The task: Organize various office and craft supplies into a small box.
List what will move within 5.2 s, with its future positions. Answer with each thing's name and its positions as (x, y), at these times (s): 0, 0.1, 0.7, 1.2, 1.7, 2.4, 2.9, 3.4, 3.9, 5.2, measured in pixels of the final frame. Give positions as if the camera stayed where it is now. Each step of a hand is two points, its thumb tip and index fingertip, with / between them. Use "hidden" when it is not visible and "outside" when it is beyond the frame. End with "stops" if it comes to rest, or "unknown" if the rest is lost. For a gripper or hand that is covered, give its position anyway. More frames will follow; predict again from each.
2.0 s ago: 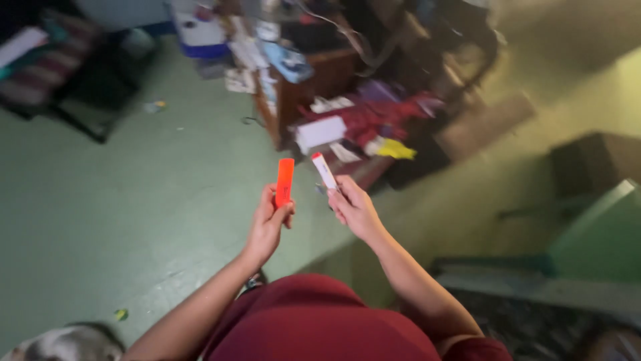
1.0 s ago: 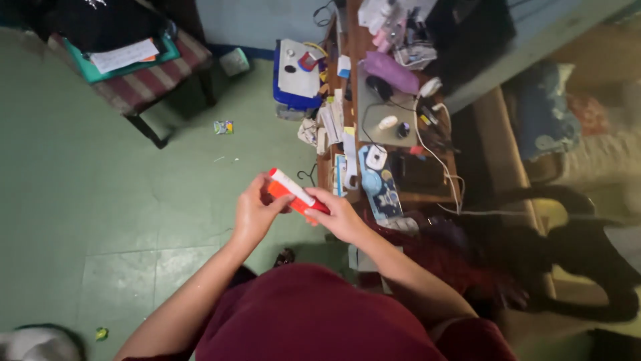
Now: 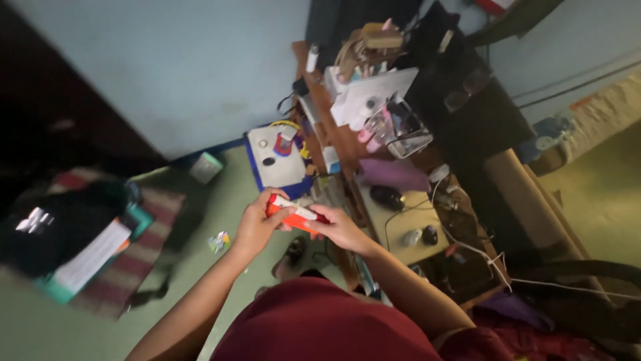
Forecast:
orange highlighter: (293, 220) (300, 189) (332, 119) (332, 63) (343, 59) outside outside outside outside hidden
white marker with red cap: (299, 211) (303, 180) (333, 112) (337, 60) (349, 59) outside outside outside outside hidden
left hand: (291, 208)/(286, 197) (294, 184)/(290, 172) (319, 110)/(317, 105) (320, 55)/(326, 57) (324, 43)/(331, 52) (305, 6)/(312, 12) (298, 13)/(305, 18) (305, 21)/(311, 25) (301, 27)/(307, 32) (368, 153)/(372, 162)
right hand: (308, 223)/(303, 215) (315, 199)/(308, 191) (349, 119)/(351, 103) (337, 59)/(344, 50) (345, 57)/(353, 49) outside outside outside outside (355, 181)/(363, 178)

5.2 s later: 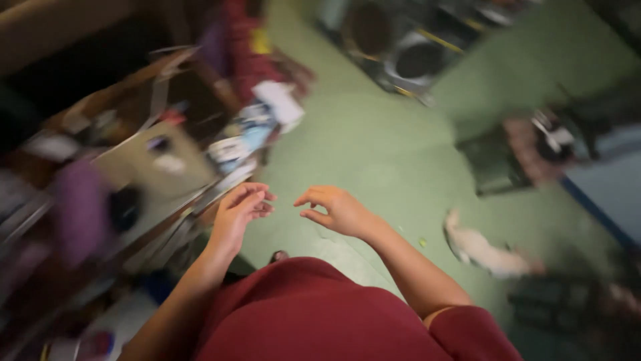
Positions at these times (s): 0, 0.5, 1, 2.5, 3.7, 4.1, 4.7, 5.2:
left hand: (257, 194)/(264, 189) (353, 144)/(358, 144) (495, 96)/(496, 99) outside outside outside outside outside
right hand: (302, 215)/(298, 206) (393, 176)/(387, 166) (520, 126)/(519, 117) outside outside outside outside outside

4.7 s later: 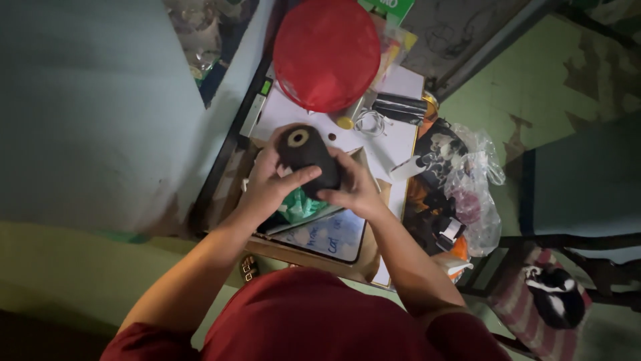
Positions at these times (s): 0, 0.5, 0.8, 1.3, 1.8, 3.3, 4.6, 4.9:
black thread spool: (309, 160) (328, 173) (328, 188) (326, 197) (332, 195) (248, 138) (290, 149) (311, 162)
left hand: (315, 171)/(303, 126) (321, 186)/(311, 141) (332, 199)/(317, 145) (312, 180)/(313, 158) (308, 169)/(312, 148) (230, 119)/(243, 102) (290, 134)/(301, 122) (301, 142)/(320, 138)
right hand: (321, 197)/(321, 151) (357, 173)/(316, 178) (357, 168)/(313, 192) (355, 187)/(309, 205) (361, 188)/(319, 197) (378, 171)/(363, 175) (313, 100)/(313, 100) (337, 120)/(337, 119)

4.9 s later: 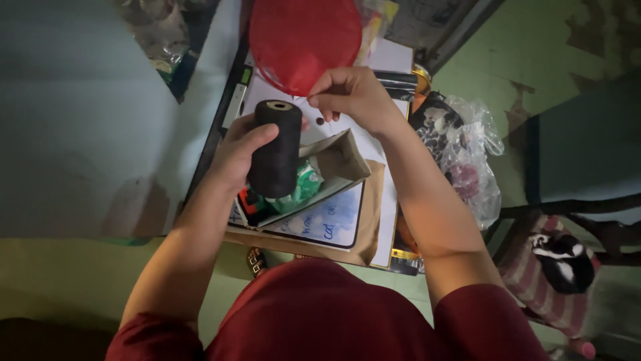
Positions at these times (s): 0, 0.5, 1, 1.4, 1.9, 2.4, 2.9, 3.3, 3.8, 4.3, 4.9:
black thread spool: (275, 148) (281, 154) (293, 165) (291, 169) (305, 174) (298, 172) (296, 172) (295, 171) (291, 173) (283, 176) (280, 181)
left hand: (274, 128)/(297, 122) (259, 116)/(302, 118) (283, 135)/(312, 130) (287, 136)/(311, 140) (312, 149)/(315, 142) (307, 148)/(307, 139) (307, 149)/(303, 140) (308, 151)/(301, 140) (307, 153)/(297, 144) (281, 146)/(280, 137) (281, 161)/(292, 156)
right hand: (315, 102)/(314, 100) (328, 153)/(329, 147) (312, 160)/(316, 153) (351, 152)/(348, 156) (334, 156)/(337, 154) (324, 158)/(329, 148) (323, 156)/(325, 150) (320, 158)/(324, 154) (314, 164)/(317, 157) (314, 159)/(308, 130) (332, 159)/(329, 160)

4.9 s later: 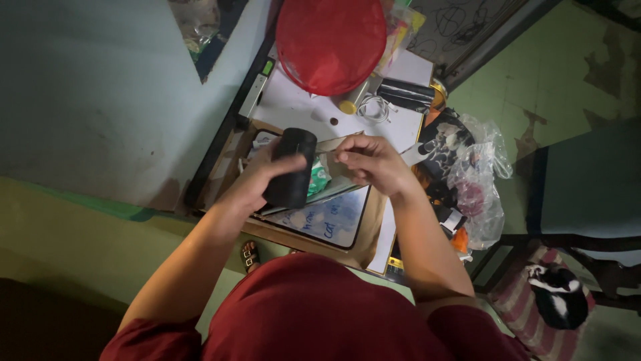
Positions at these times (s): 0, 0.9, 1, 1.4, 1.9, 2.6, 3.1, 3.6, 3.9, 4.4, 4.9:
black thread spool: (291, 168) (309, 181) (310, 177) (316, 166) (300, 144) (222, 7) outside (183, 12) (179, 1) stops
round red foldable fabric fan: (330, 42) (330, 42) (330, 42) (330, 42) (330, 42) (330, 42) (330, 42) (330, 42) (330, 42) (361, 21) (421, 46)
left hand: (295, 150)/(305, 148) (320, 200)/(313, 166) (321, 198)/(315, 164) (332, 182)/(323, 140) (318, 167)/(295, 116) (265, 155)/(232, 107) (248, 153)/(233, 127) (261, 162)/(251, 137) (256, 166)/(246, 143) (268, 157)/(260, 135) (303, 193)/(277, 129)
right hand: (344, 155)/(341, 156) (315, 161)/(320, 154) (321, 161)/(327, 154) (346, 159)/(349, 154) (311, 170)/(317, 129) (234, 23)/outside (190, 29)/outside (194, 52)/outside (308, 14)/outside (423, 14)/(421, 11) (497, 78)/(514, 60)

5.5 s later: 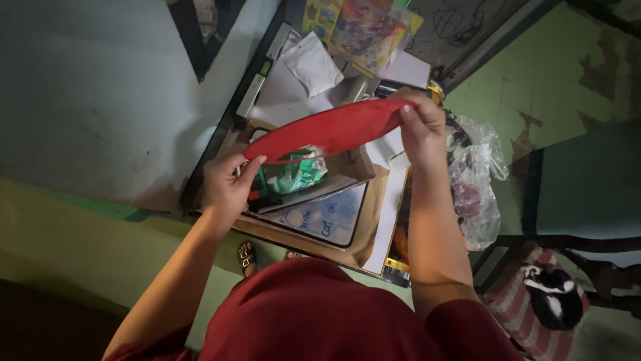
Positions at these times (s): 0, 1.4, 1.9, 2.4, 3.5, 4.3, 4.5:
round red foldable fabric fan: (329, 130) (306, 206) (289, 164) (258, 186) (248, 188) stops
left hand: (262, 157)/(260, 150) (321, 181)/(327, 189) (285, 139)/(291, 136) (260, 192)/(252, 152) (245, 197)/(239, 172) (255, 197)/(246, 172) (242, 196)/(244, 174)
right hand: (404, 106)/(395, 103) (320, 247)/(323, 239) (296, 176)/(303, 133) (275, 167)/(249, 152) (276, 194)/(265, 179) (270, 204)/(255, 175) (268, 204)/(252, 172)

